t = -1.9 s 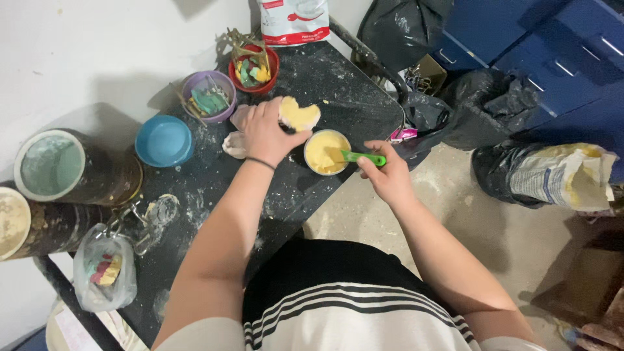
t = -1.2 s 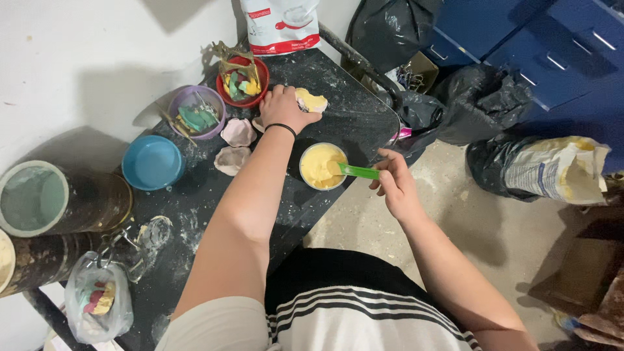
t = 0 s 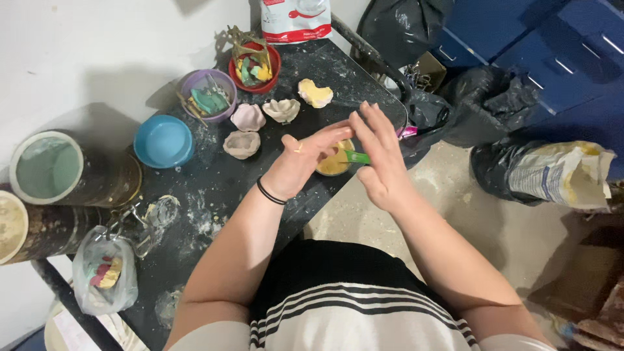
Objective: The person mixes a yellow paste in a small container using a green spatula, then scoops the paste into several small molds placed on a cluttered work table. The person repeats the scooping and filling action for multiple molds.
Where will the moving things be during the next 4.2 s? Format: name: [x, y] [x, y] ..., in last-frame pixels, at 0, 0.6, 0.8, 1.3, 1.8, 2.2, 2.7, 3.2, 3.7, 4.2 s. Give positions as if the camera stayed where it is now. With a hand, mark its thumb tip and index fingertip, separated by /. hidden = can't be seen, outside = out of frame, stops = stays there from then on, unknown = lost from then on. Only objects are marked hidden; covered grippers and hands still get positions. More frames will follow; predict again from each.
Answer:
left hand: [279, 137]/[351, 132] [333, 176]/[310, 107] [337, 184]/[301, 109] [305, 158]/[276, 123] [337, 179]/[338, 121] [340, 185]/[335, 122] [347, 191]/[317, 124] [335, 181]/[322, 123] [289, 128]/[279, 105] [284, 129]/[279, 125]
right hand: [364, 180]/[353, 116] [392, 169]/[319, 156] [393, 174]/[319, 170] [413, 166]/[368, 155] [354, 196]/[338, 163] [365, 194]/[356, 178] [374, 180]/[350, 164] [357, 195]/[351, 156] [376, 186]/[372, 165] [370, 176]/[363, 163]

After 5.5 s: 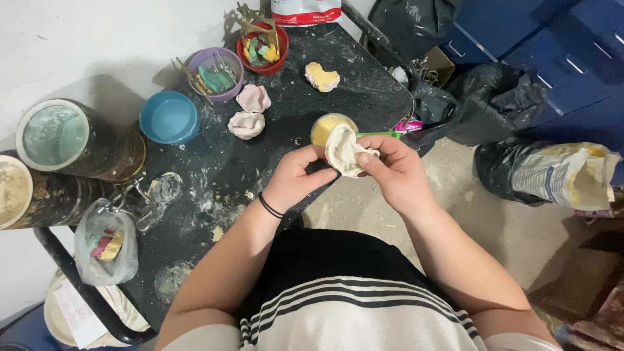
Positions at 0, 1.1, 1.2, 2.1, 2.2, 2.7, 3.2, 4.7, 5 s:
white dental mold: [348, 151] [284, 127] [292, 134] [305, 138] [304, 140] [318, 135] [334, 132] [280, 140] [299, 148]
green spatula: [376, 135] [376, 135] [376, 135] [365, 151] [366, 154] [379, 135] [379, 151] [365, 133] [351, 138]
left hand: [338, 173]/[337, 159] [283, 143]/[285, 139] [291, 149]/[292, 146] [305, 152]/[303, 141] [304, 153]/[302, 143] [323, 150]/[319, 138] [332, 151]/[329, 135] [280, 156]/[275, 145] [298, 165]/[294, 153]
right hand: [356, 157]/[354, 146] [384, 162]/[383, 133] [367, 149]/[371, 131] [374, 146]/[370, 142] [380, 147]/[373, 147] [397, 137]/[397, 129] [377, 163]/[380, 149] [359, 135]/[361, 131] [346, 139]/[348, 137]

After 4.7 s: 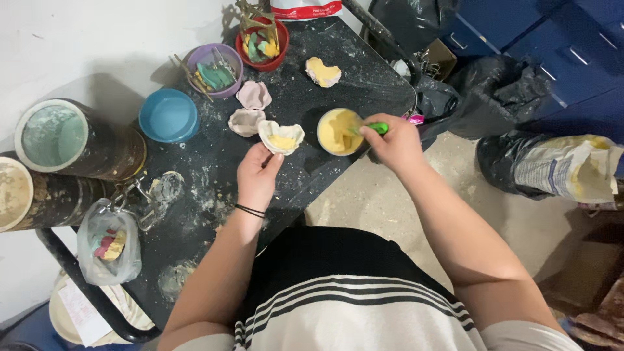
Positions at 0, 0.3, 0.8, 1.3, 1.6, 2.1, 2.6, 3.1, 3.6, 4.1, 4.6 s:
white dental mold: [281, 137] [300, 146] [292, 144] [311, 153] stops
green spatula: [367, 130] [353, 135] [346, 135] [349, 129] [351, 129] stops
small container of yellow paste: [340, 132] [331, 132] [320, 134] stops
left hand: [281, 153]/[276, 143] [299, 162]/[295, 150] [293, 161]/[289, 149] [308, 168]/[306, 158] [309, 169]/[308, 161] [310, 169]/[308, 162] [313, 173]/[311, 163] [312, 167]/[316, 164] stops
right hand: [361, 132]/[363, 128] [348, 136]/[350, 133] [340, 134]/[342, 132] [349, 125]/[349, 125] [351, 126]/[351, 126] [351, 127]/[351, 126] [350, 130]/[350, 128] stops

